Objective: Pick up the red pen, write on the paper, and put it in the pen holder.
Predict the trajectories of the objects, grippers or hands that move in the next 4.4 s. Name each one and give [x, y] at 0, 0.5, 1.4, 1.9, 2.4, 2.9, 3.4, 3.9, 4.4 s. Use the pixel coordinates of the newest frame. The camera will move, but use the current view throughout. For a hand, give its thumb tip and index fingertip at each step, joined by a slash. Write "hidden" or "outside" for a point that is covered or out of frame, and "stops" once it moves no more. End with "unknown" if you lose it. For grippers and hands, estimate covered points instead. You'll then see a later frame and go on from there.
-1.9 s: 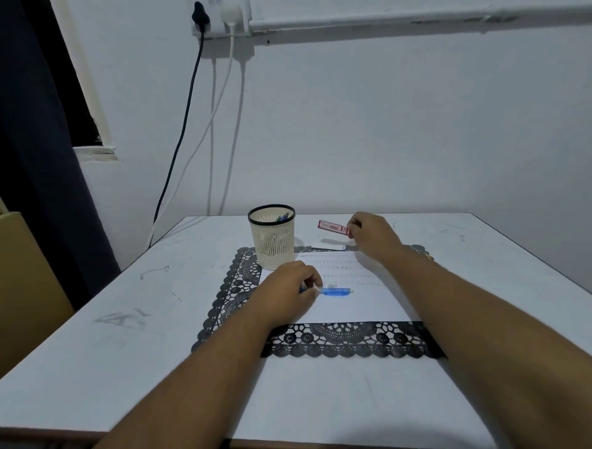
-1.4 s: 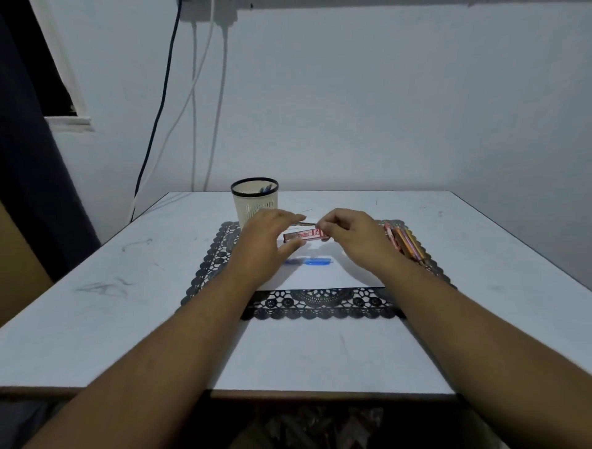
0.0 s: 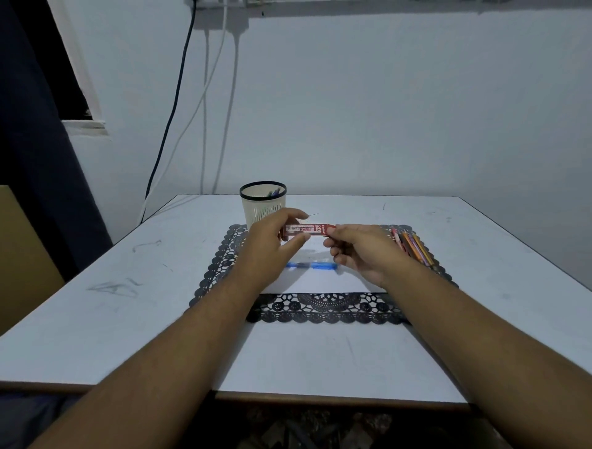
red pencil lead case: [308, 230] [311, 226] [312, 227] [310, 227] [310, 227] [318, 231] [316, 227] [304, 213] [303, 220]
left hand: [305, 234]/[307, 218] [311, 227]/[312, 218] [313, 228]/[314, 220] [310, 228]/[309, 219] [308, 232]/[309, 222] [313, 244]/[307, 211] [308, 235]/[312, 217] [308, 217]/[310, 212] [309, 224]/[311, 216]
right hand: [328, 234]/[324, 236] [322, 240]/[316, 244] [322, 238]/[313, 244] [324, 234]/[322, 241] [328, 227]/[326, 232] [336, 214]/[335, 217] [326, 227]/[323, 232] [320, 227]/[311, 231] [320, 233]/[306, 236]

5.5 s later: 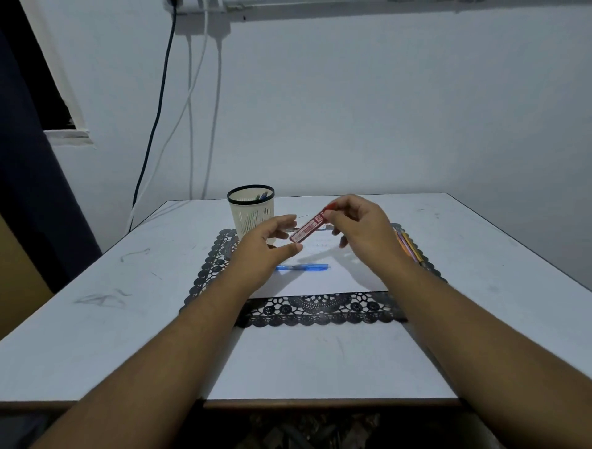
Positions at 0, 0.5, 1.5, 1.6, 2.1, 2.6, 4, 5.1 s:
red pencil lead case: [310, 226] [339, 242] [292, 218] [288, 216] [283, 218] [295, 231] [307, 231] [307, 234]
left hand: [299, 246]/[295, 217] [302, 250]/[304, 227] [291, 222]/[292, 212] [288, 220]/[288, 211] [286, 220]/[288, 214] [295, 231]/[296, 223] [305, 252]/[303, 239] [305, 254]/[304, 244]
right hand: [328, 214]/[326, 214] [331, 220]/[323, 222] [310, 232]/[302, 235] [311, 233]/[301, 234] [304, 238]/[295, 241] [312, 240]/[301, 244] [328, 214]/[327, 210] [320, 222]/[319, 222]

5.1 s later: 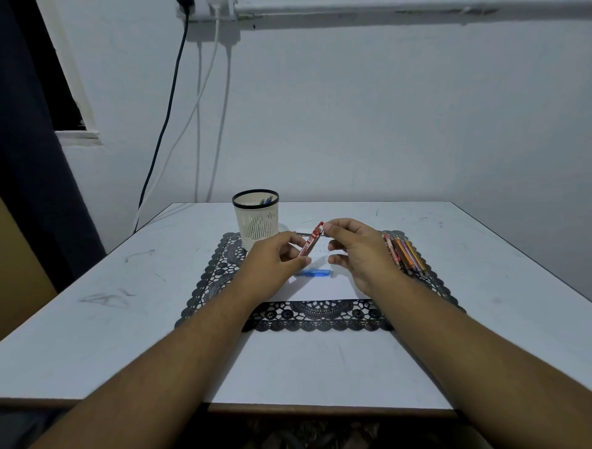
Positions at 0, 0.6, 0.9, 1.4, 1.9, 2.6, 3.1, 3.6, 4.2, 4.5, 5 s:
red pencil lead case: [311, 240] [310, 240] [303, 242] [302, 226] [301, 223] [309, 231] [310, 233] [311, 234] [310, 236] stops
left hand: [308, 259]/[308, 250] [306, 257]/[307, 247] [302, 249]/[305, 237] [297, 225]/[300, 215] [290, 225]/[291, 214] [300, 247]/[298, 238] [304, 251]/[301, 240] [305, 252]/[301, 241] [302, 258]/[303, 241] [300, 259]/[303, 242] [300, 263]/[304, 247]
right hand: [324, 229]/[323, 229] [322, 233]/[321, 232] [320, 238]/[318, 238] [312, 245]/[304, 249] [322, 237]/[319, 239] [329, 226]/[329, 222] [336, 219]/[336, 213] [335, 222]/[333, 216] [335, 221]/[333, 215] [332, 220]/[331, 216] [345, 209]/[345, 203]

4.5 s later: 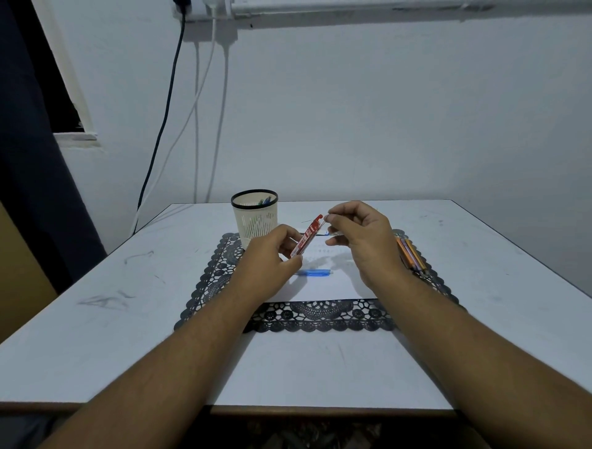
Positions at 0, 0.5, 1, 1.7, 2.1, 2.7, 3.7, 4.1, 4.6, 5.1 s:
red pencil lead case: [308, 236] [308, 240] [275, 223] [273, 225] [275, 220] [316, 203] [328, 232] [310, 234] stops
blue mechanical pencil: [303, 273] [303, 273] [303, 273] [303, 273] [303, 273] [303, 273] [303, 273] [304, 275] [298, 262] [302, 251]
thin pencil lead: [324, 223] [328, 221] hidden hidden hidden hidden [363, 215] [352, 224] [339, 236] [338, 226]
left hand: [299, 258]/[302, 242] [299, 262]/[302, 246] [293, 244]/[293, 236] [270, 212]/[290, 210] [274, 213]/[289, 197] [316, 203]/[323, 202] [317, 232]/[319, 235] [303, 271]/[299, 272] [293, 265]/[292, 265] [299, 254]/[298, 255]
right hand: [330, 219]/[330, 215] [343, 207]/[343, 202] [358, 211]/[357, 206] [347, 218]/[341, 211] [345, 219]/[339, 213] [371, 214]/[366, 207] [370, 207]/[367, 204] [364, 218]/[364, 216] [355, 222]/[355, 221] [354, 208]/[357, 209]

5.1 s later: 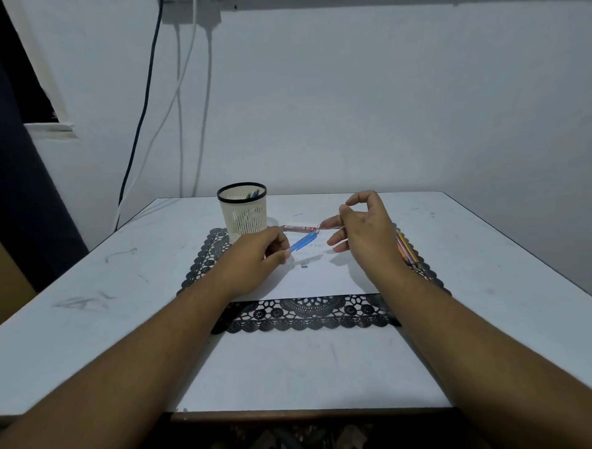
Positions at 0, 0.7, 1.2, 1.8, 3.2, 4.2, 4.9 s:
left hand: [288, 252]/[287, 253] [288, 251]/[289, 253] [287, 251]/[288, 252] [289, 249]/[289, 251] [285, 243]/[285, 245] [277, 247]/[276, 250] [276, 250]/[276, 253]
right hand: [345, 204]/[347, 205] [337, 209]/[339, 211] [338, 209]/[339, 210] [337, 209]/[340, 208] [315, 232]/[310, 229] [306, 262]/[307, 259] [323, 238]/[325, 243]

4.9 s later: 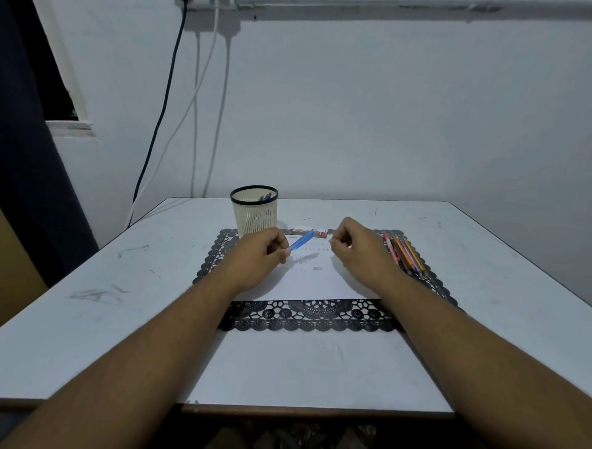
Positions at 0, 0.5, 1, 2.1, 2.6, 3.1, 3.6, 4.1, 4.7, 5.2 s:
blue mechanical pencil: [291, 247] [298, 252] [299, 250] [285, 247] [287, 253] [292, 250] [297, 250] [320, 228] [327, 229] [330, 229]
small silver pencil cap: [316, 268] [316, 268] [316, 268] [316, 268] [320, 253] [324, 237] [326, 242] [346, 198] [358, 199] [362, 203]
left hand: [287, 251]/[287, 253] [292, 255]/[293, 257] [294, 254]/[295, 255] [281, 247]/[280, 247] [281, 253]/[280, 255] [286, 251]/[285, 253] [291, 252]/[290, 253] [304, 250]/[309, 243] [305, 252]/[303, 257] [306, 252]/[303, 258]
right hand: [334, 241]/[335, 246] [337, 233]/[332, 230] [331, 233]/[327, 234] [327, 246]/[324, 245] [321, 261]/[322, 267] [333, 237]/[325, 235] [327, 237]/[323, 239] [338, 203]/[331, 204] [356, 197]/[353, 215] [358, 200]/[357, 216]

